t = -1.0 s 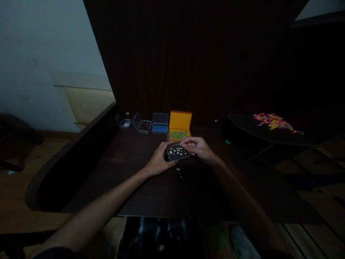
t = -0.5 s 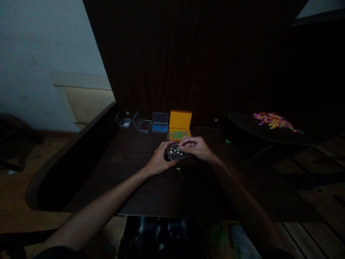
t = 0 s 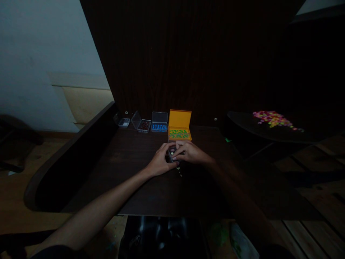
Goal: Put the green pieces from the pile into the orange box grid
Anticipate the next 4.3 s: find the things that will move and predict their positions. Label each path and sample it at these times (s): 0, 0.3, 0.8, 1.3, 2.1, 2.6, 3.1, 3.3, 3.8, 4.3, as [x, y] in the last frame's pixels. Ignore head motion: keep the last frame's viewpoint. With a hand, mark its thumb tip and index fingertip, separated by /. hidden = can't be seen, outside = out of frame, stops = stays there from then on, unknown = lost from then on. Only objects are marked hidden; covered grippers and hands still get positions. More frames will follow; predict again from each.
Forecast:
clear plastic box with pale beads: [174, 153] [174, 153] [173, 152] [173, 147] stops
left hand: [178, 164]/[178, 145] [178, 163]/[178, 145] [177, 162]/[177, 145] [173, 156]/[170, 140] [173, 156]/[170, 140] stops
right hand: [173, 160]/[171, 159] [173, 159]/[170, 158] [179, 155]/[170, 157] [182, 170]/[176, 168] [182, 173]/[181, 169] [182, 171]/[181, 169] [180, 172]/[176, 166] [180, 171]/[175, 167] [180, 168]/[176, 165] [181, 165]/[176, 166]

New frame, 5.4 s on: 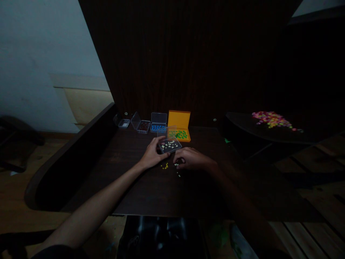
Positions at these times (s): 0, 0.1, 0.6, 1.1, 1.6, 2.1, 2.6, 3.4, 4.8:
clear plastic box with pale beads: [169, 145] [169, 145] [169, 146] [171, 147] [172, 152] [171, 152] [172, 151] stops
pinch of pale beads: [176, 165] [176, 165] [176, 165] [178, 156] [173, 154] [171, 154] hidden hidden hidden
left hand: [170, 154]/[166, 138] [169, 154]/[166, 138] [169, 154]/[166, 138] [171, 156]/[168, 139] [175, 162]/[174, 144] [175, 162]/[175, 145] [174, 161]/[173, 142] [172, 159]/[171, 142] [173, 158]/[171, 141]
right hand: [178, 168]/[174, 164] [178, 168]/[176, 164] [177, 166]/[176, 165] [178, 158]/[178, 158] [174, 157]/[172, 158] [174, 158]/[172, 158] [178, 164]/[177, 162] [180, 178]/[176, 173] [177, 172]/[176, 174]

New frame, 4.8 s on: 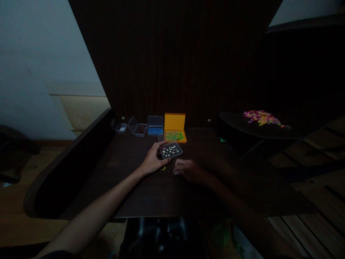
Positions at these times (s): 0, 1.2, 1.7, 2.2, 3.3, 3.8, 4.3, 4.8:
clear plastic box with pale beads: [170, 150] [167, 152] [168, 152] [172, 150] [121, 147] [113, 144] [115, 143] hidden
left hand: [170, 159]/[168, 143] [172, 162]/[170, 145] [172, 162]/[169, 144] [171, 160]/[169, 143] [124, 152]/[115, 145] [121, 147]/[109, 145] [120, 148]/[107, 146] [122, 133]/[119, 132]
right hand: [175, 172]/[174, 175] [173, 157]/[170, 159] [174, 156]/[171, 157] [187, 144]/[185, 145] [183, 149]/[180, 152] stops

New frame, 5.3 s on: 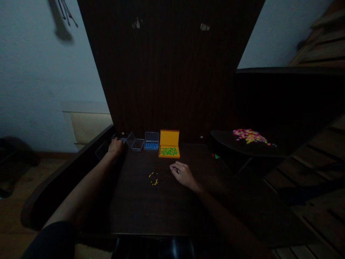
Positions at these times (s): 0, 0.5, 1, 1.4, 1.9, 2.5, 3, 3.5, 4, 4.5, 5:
small clear box with white label: [122, 141] [122, 137] [141, 137] [160, 155] [162, 163] stops
bunch of small yellow pieces: [154, 179] [154, 179] [154, 179] [155, 181] [157, 183] [157, 184] [158, 183] [159, 183] [161, 182] [162, 181] [163, 180]
left hand: [123, 145]/[122, 145] [124, 142]/[123, 142] [142, 146]/[142, 146] [154, 163]/[156, 162] [157, 169]/[158, 169] [157, 170]/[158, 168] [158, 168]/[158, 163] [159, 167]/[158, 163] [158, 168]/[157, 165] stops
right hand: [171, 168]/[169, 170] [172, 168]/[170, 170] [156, 185]/[153, 171] [153, 186]/[148, 181] [161, 185]/[155, 181] [160, 190]/[152, 180] [161, 190]/[153, 182] [158, 190]/[157, 179] [161, 183]/[161, 184] [163, 186]/[160, 179] [163, 183]/[161, 186]

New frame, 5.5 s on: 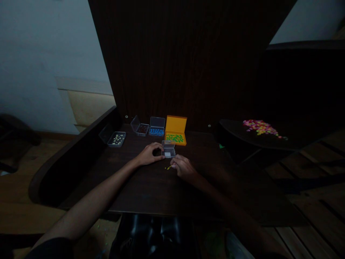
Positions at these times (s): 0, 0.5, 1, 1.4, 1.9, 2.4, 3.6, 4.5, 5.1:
small clear box with white label: [169, 152] [170, 153] [173, 156] [173, 156] [172, 156] hidden [172, 155] [171, 154] [174, 156]
bunch of small yellow pieces: [171, 165] [177, 158] [176, 157] [175, 156] [174, 156] hidden [173, 155] stops
right hand: [173, 165]/[171, 167] [178, 158]/[174, 160] [176, 155]/[173, 155] [176, 154]/[172, 155] [181, 157]/[173, 156] [180, 159]/[170, 157] [180, 163]/[178, 160] [182, 159]/[181, 161] [175, 157]/[175, 158]

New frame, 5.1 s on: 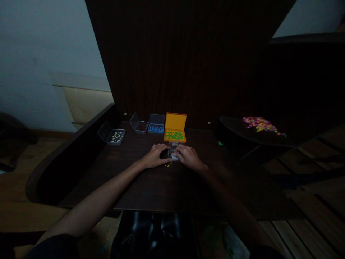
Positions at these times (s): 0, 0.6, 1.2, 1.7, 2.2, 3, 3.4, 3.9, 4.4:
right hand: [175, 154]/[175, 155] [177, 154]/[174, 152] [170, 168]/[168, 163] [168, 167]/[164, 165] [168, 166]/[165, 168] [177, 152]/[174, 154] [175, 154]/[173, 156] [173, 155]/[170, 156] [183, 149]/[176, 151]

